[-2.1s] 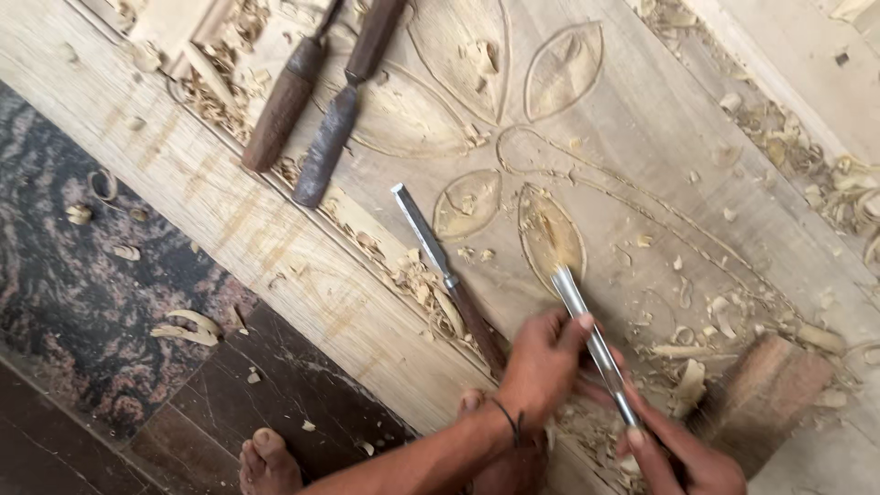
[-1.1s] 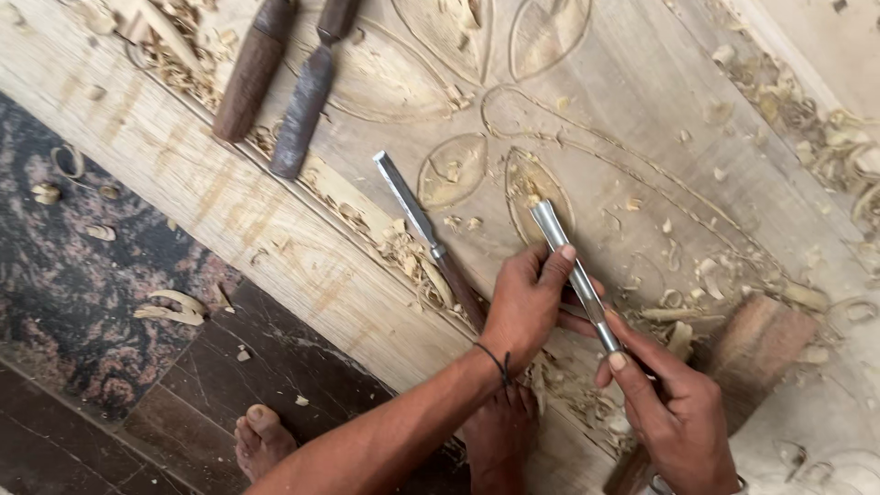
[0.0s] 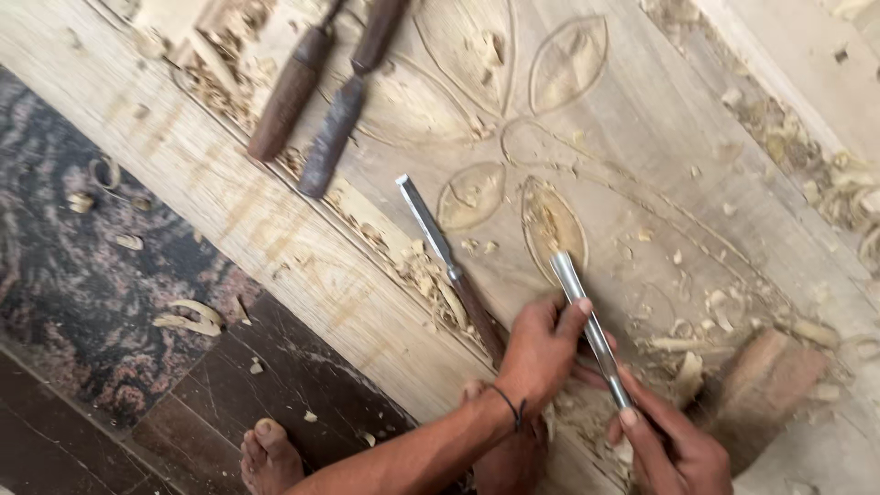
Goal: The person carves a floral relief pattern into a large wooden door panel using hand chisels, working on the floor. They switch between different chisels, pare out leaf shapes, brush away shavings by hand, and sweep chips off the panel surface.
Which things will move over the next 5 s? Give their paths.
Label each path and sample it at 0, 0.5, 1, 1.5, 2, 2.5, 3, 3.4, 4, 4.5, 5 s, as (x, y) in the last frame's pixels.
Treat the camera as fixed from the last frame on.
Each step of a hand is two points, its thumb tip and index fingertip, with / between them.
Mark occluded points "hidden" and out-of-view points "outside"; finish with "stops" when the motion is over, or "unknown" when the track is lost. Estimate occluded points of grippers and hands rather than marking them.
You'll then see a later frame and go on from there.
steel gouge with wooden handle: (616, 385) (609, 340) (622, 370) (620, 341) (615, 346) (617, 363) (613, 344) (619, 364) (608, 362) (605, 360) (602, 376)
left hand: (587, 288)/(595, 308) (576, 275)/(582, 295) (585, 277)/(587, 301) (581, 261)/(591, 287) (576, 264)/(577, 288) (580, 270)/(582, 298) (575, 258)/(584, 281) (585, 275)/(590, 304) (577, 286)/(587, 309) (574, 281)/(580, 308) (576, 280)/(581, 305)
right hand: (627, 404)/(625, 358) (628, 402)/(622, 358) (638, 396)/(633, 358) (654, 396)/(642, 351) (636, 385)/(625, 343) (635, 394)/(626, 354) (636, 378)/(623, 339) (636, 392)/(631, 348) (627, 411)/(628, 368) (618, 404)/(618, 361) (613, 403)/(611, 360)

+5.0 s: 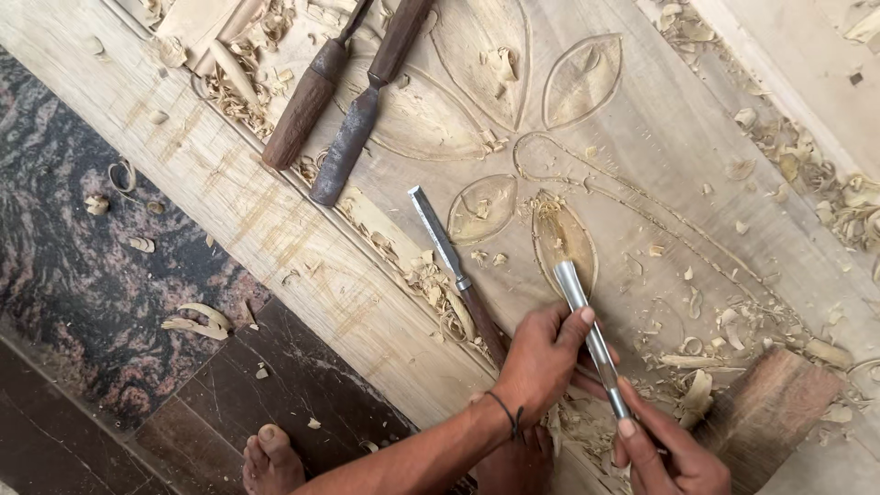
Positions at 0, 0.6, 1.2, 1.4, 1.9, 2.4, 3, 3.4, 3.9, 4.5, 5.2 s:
steel gouge with wooden handle: (615, 393) (625, 387) (621, 391) (621, 372) (618, 375) (620, 391) (610, 373) (616, 387) (600, 350) (616, 398) (617, 384)
left hand: (589, 296)/(593, 320) (591, 292)/(598, 317) (590, 293)/(598, 314) (590, 293)/(596, 319) (586, 289)/(596, 313) (594, 294)/(598, 314) (583, 285)/(588, 306) (585, 288)/(592, 312) (573, 272)/(584, 296) (590, 312)/(597, 340) (585, 298)/(596, 323)
right hand: (625, 421)/(623, 377) (638, 417)/(637, 373) (633, 410)/(633, 365) (634, 415)/(633, 374) (630, 417)/(630, 374) (628, 415)/(627, 371) (625, 407)/(626, 363) (626, 413)/(627, 366) (614, 399)/(613, 356) (624, 443)/(632, 403) (626, 425)/(629, 384)

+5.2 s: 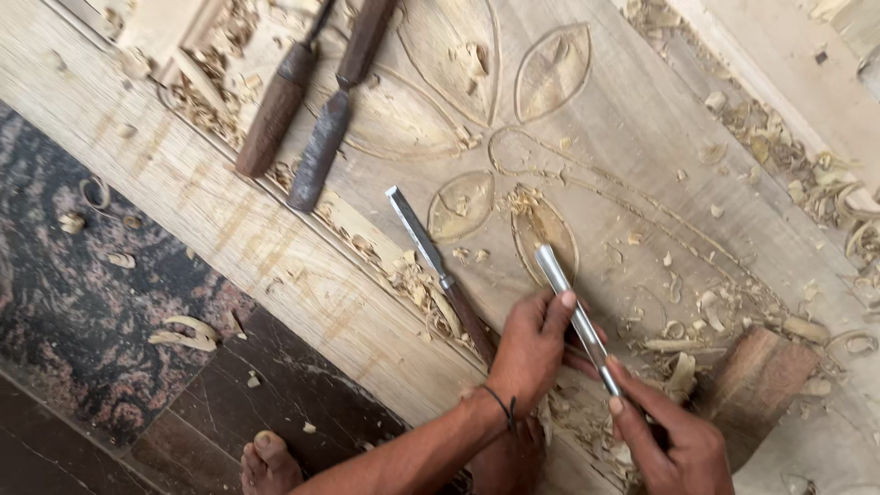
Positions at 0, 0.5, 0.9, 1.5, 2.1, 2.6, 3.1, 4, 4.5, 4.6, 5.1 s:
steel gouge with wooden handle: (604, 371) (599, 363) (599, 367) (597, 378) (595, 363) (590, 350) (589, 339) (604, 412) (592, 395) stops
left hand: (569, 290)/(581, 313) (564, 278)/(575, 299) (567, 284)/(574, 310) (566, 284)/(571, 307) (561, 274)/(571, 296) (560, 273)/(569, 296) (563, 262)/(566, 287) (582, 324)/(584, 355) (571, 300)/(575, 329) stops
right hand: (615, 410)/(616, 370) (611, 394)/(612, 349) (610, 410)/(611, 364) (601, 399)/(604, 360) (606, 390)/(604, 348) (600, 386)/(599, 345) (602, 383)/(598, 341) (614, 440)/(614, 399) (606, 430)/(603, 392) (609, 431)/(604, 397) (612, 429)/(607, 388)

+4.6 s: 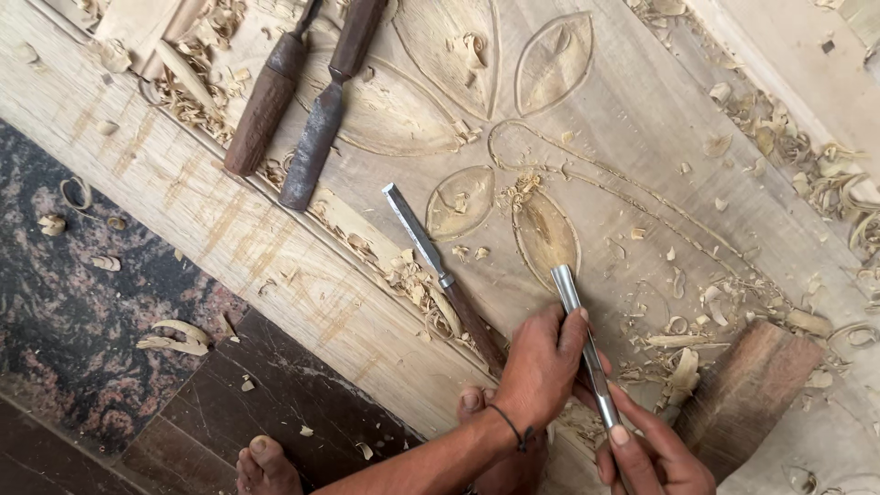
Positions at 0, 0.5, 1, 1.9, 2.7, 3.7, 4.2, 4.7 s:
steel gouge with wooden handle: (605, 401) (607, 399) (615, 376) (607, 350) (608, 352) (606, 325) (656, 298) (715, 224)
left hand: (581, 300)/(584, 330) (585, 297)/(589, 326) (585, 289)/(595, 318) (572, 266)/(585, 290) (570, 259)/(581, 286) (568, 247)/(578, 270) (528, 208)/(519, 168) (540, 308)/(577, 260)
right hand: (618, 430)/(612, 396) (621, 429)/(616, 387) (627, 417)/(618, 374) (631, 393)/(619, 355) (628, 387)/(617, 349) (639, 366)/(619, 333) (680, 326)/(658, 279) (718, 251)/(724, 207)

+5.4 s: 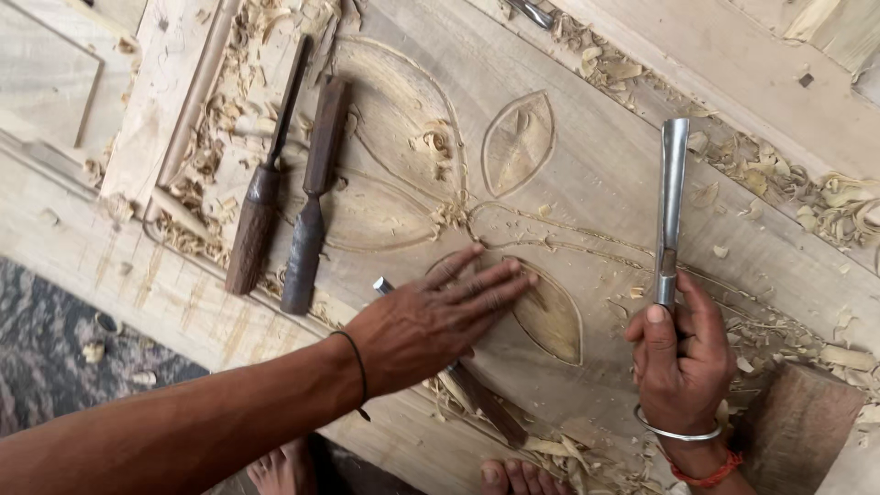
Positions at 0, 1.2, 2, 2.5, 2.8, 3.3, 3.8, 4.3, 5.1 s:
steel gouge with wooden handle: (665, 282) (551, 444) outside (348, 390) (374, 356) (402, 341) (401, 351) (397, 347) (407, 342)
left hand: (469, 345)/(526, 291) (406, 193)/(470, 83) (387, 267)/(437, 246) (368, 270)/(369, 288) (420, 283)/(420, 305) (427, 257)/(435, 281) (432, 255)/(436, 290) (436, 255)/(438, 286) (442, 253)/(441, 285)
right hand: (653, 308)/(668, 270) (545, 483)/(536, 423) outside (325, 435)/(369, 373) (327, 418)/(370, 365) (366, 402)/(396, 359) (361, 409)/(393, 363) (350, 415)/(377, 373) (361, 414)/(390, 366)

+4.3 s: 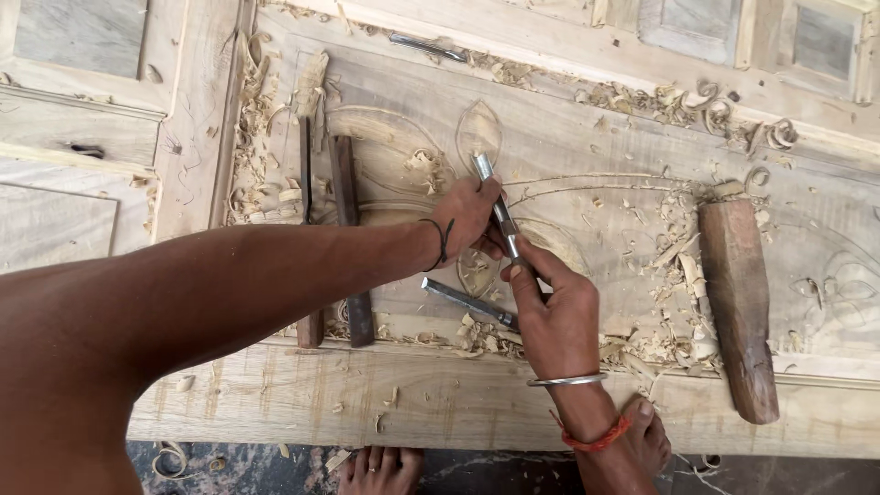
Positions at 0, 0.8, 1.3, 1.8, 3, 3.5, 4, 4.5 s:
steel gouge with wooden handle: (509, 241) (510, 239) (507, 252) (502, 235) (493, 239) (492, 218) (490, 233) (487, 238)
left hand: (497, 181)/(503, 207) (497, 182)/(503, 208) (497, 177)/(498, 204) (492, 173)/(497, 202) (492, 165)/(486, 197) (491, 157)/(483, 195) stops
right hand: (516, 274)/(517, 240) (519, 276)/(518, 241) (513, 275)/(513, 242) (507, 266)/(509, 231) (495, 265)/(498, 231) (492, 263)/(492, 229) (496, 257)/(498, 225) (493, 266)/(497, 232)

